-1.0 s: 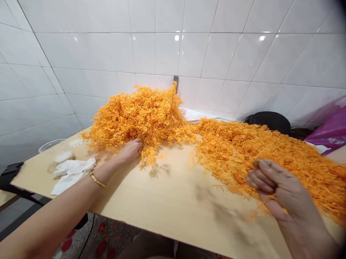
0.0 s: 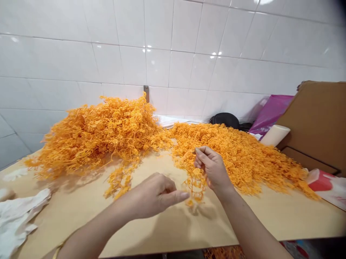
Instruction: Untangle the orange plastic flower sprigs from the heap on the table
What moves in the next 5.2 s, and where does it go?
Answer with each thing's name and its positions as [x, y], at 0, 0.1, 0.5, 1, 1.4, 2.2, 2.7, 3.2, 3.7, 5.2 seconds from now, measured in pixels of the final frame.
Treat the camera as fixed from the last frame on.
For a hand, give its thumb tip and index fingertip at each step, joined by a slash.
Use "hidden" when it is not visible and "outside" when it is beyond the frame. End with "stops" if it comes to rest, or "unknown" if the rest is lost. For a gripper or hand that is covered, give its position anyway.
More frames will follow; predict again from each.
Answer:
orange plastic flower sprig: [196, 183] [191, 183] [169, 176] [168, 178] [170, 178] [173, 173] [174, 180] [172, 176] [172, 178] [171, 179]
left hand: [180, 186]/[170, 197] [181, 170]/[179, 184] [164, 150]/[169, 155] [157, 152]/[162, 156] [161, 152]/[167, 154] [170, 162]/[167, 161] [172, 163]/[171, 164] [168, 161]/[166, 161] [169, 161]/[166, 163] [170, 161]/[168, 166]
right hand: [196, 150]/[197, 156] [191, 149]/[192, 155] [176, 148]/[176, 150] [162, 164]/[161, 161] [164, 163]/[160, 163] [170, 154]/[171, 156] [163, 160]/[163, 159] [180, 147]/[181, 151] [164, 163]/[162, 155] [186, 144]/[188, 149]

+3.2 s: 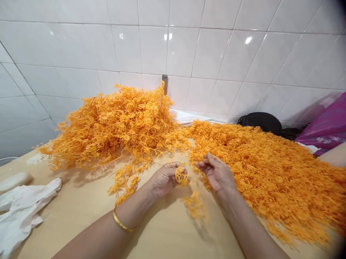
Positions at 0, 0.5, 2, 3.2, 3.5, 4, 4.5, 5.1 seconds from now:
orange plastic flower sprig: [190, 193] [191, 196] [188, 197] [190, 181] [186, 179] [185, 178] [183, 173] [176, 174]
left hand: [187, 172]/[184, 171] [187, 171]/[183, 172] [189, 171]/[186, 177] [193, 178]/[191, 175] [187, 171]/[184, 171] [184, 167]/[181, 168] [181, 163]/[181, 163] [175, 162]/[175, 163]
right hand: [204, 155]/[204, 160] [181, 174]/[179, 162] [211, 152]/[214, 159] [203, 154]/[205, 161] [226, 150]/[229, 150] [192, 166]/[191, 161] [190, 165]/[188, 173] [201, 160]/[203, 162]

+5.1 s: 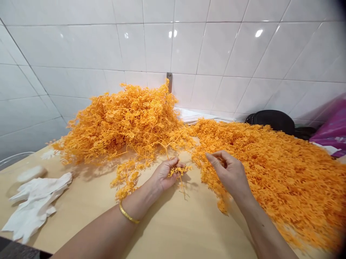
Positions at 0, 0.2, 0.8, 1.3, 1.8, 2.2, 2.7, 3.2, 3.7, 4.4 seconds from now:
orange plastic flower sprig: [180, 172] [181, 173] [186, 176] [180, 171] [183, 176] [179, 173] [180, 170] [185, 166] [188, 162] [176, 163]
left hand: [179, 160]/[179, 161] [180, 160]/[181, 161] [188, 160]/[184, 163] [181, 159]/[178, 164] [188, 161]/[182, 166] [179, 156]/[175, 162] [180, 154]/[176, 161] [185, 155]/[183, 164] [186, 154]/[184, 164] [180, 154]/[178, 163]
right hand: [206, 158]/[208, 161] [188, 175]/[185, 167] [214, 151]/[211, 159] [196, 162]/[195, 155] [198, 158]/[200, 164] [223, 152]/[227, 154] [191, 170]/[191, 162] [193, 163]/[194, 168] [203, 157]/[202, 162] [232, 145]/[227, 152]

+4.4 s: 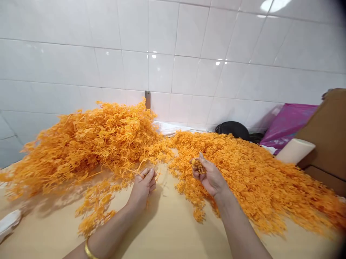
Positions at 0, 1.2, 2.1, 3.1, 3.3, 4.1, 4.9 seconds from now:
orange plastic flower sprig: [152, 177] [159, 186] [164, 184] [217, 194] hidden hidden hidden
orange plastic flower sprig: [98, 203] [98, 203] [98, 203] [98, 203] [98, 203] [127, 207] [134, 219]
left hand: [156, 168]/[154, 177] [165, 175]/[163, 184] [171, 202]/[174, 186] [134, 214]/[133, 225] [102, 236]/[102, 239] [108, 220]/[116, 208] [118, 182]/[117, 182]
right hand: [198, 155]/[196, 161] [182, 166]/[180, 161] [168, 184]/[160, 166] [219, 175]/[213, 168] unknown

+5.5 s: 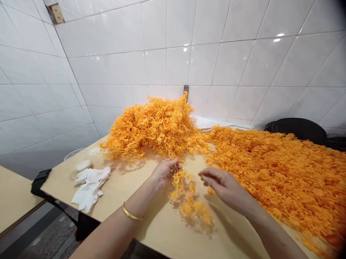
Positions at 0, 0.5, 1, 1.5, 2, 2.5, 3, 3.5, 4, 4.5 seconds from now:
orange plastic flower sprig: [187, 196] [203, 183] [203, 181] [200, 184] [198, 184] [195, 192] [197, 186] [195, 188] [195, 185] [197, 188]
left hand: [180, 160]/[181, 162] [188, 161]/[189, 159] [189, 163]/[190, 167] [188, 159]/[188, 166] [192, 167]/[192, 169] [192, 169]/[192, 169] [193, 173]/[191, 172] [193, 178]/[192, 177] [192, 171]/[188, 172] [193, 179]/[193, 178]
right hand: [201, 182]/[194, 180] [201, 163]/[195, 168] [205, 160]/[200, 163] [197, 167]/[195, 172] [196, 169]/[196, 167] [194, 168]/[189, 170] [202, 162]/[196, 166] [194, 173]/[190, 167] [196, 168]/[192, 164] [202, 164]/[201, 165]

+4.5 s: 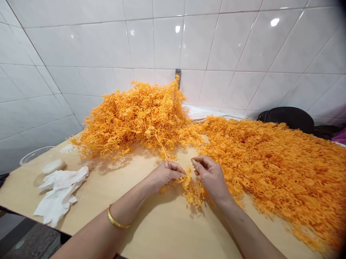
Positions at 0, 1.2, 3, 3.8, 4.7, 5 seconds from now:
orange plastic flower sprig: [189, 187] [193, 181] [191, 177] [196, 183] [192, 178] [193, 180]
left hand: [185, 177]/[185, 176] [195, 176]/[184, 180] unknown
right hand: [194, 160]/[194, 161] [202, 154]/[202, 163] [197, 161]/[201, 163] [198, 159]/[196, 166] [193, 164]/[200, 166] [194, 162]/[200, 163]

